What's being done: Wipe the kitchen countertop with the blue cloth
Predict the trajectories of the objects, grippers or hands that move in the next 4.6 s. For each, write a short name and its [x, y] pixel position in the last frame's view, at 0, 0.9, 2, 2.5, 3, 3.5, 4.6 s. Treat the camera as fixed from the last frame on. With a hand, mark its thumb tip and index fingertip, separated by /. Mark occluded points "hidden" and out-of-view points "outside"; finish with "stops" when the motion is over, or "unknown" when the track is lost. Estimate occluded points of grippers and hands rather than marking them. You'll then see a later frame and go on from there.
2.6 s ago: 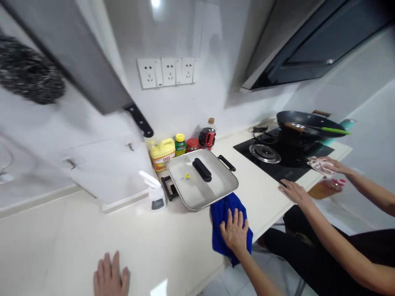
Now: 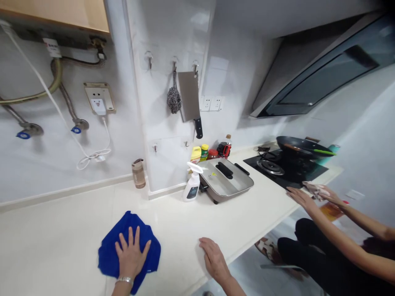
blue cloth: [129, 249] [153, 247] [124, 207] [120, 199] [118, 211] [140, 243] [153, 272]
left hand: [147, 241]/[138, 228] [171, 240]/[162, 224] [137, 201]/[134, 192] [134, 193]/[132, 186] [135, 207]/[130, 198] [158, 241]/[152, 224] [167, 281]/[170, 256]

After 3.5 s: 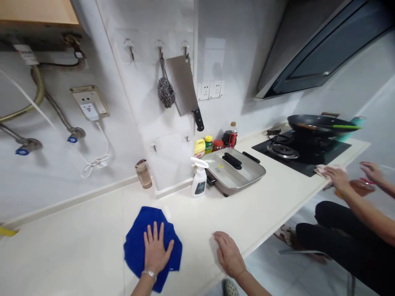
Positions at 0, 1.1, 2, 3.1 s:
blue cloth: [152, 245] [168, 273] outside [112, 268]
left hand: [169, 241]/[162, 225] [183, 281]/[183, 256] outside [134, 248]/[118, 241]

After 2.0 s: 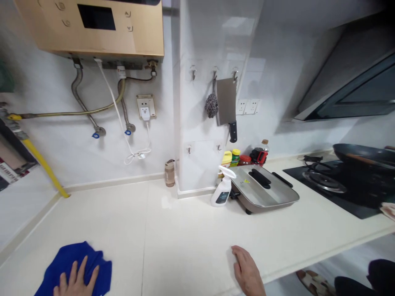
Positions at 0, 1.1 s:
blue cloth: [75, 274] [136, 243]
left hand: [97, 280]/[93, 261] [154, 232]/[142, 223]

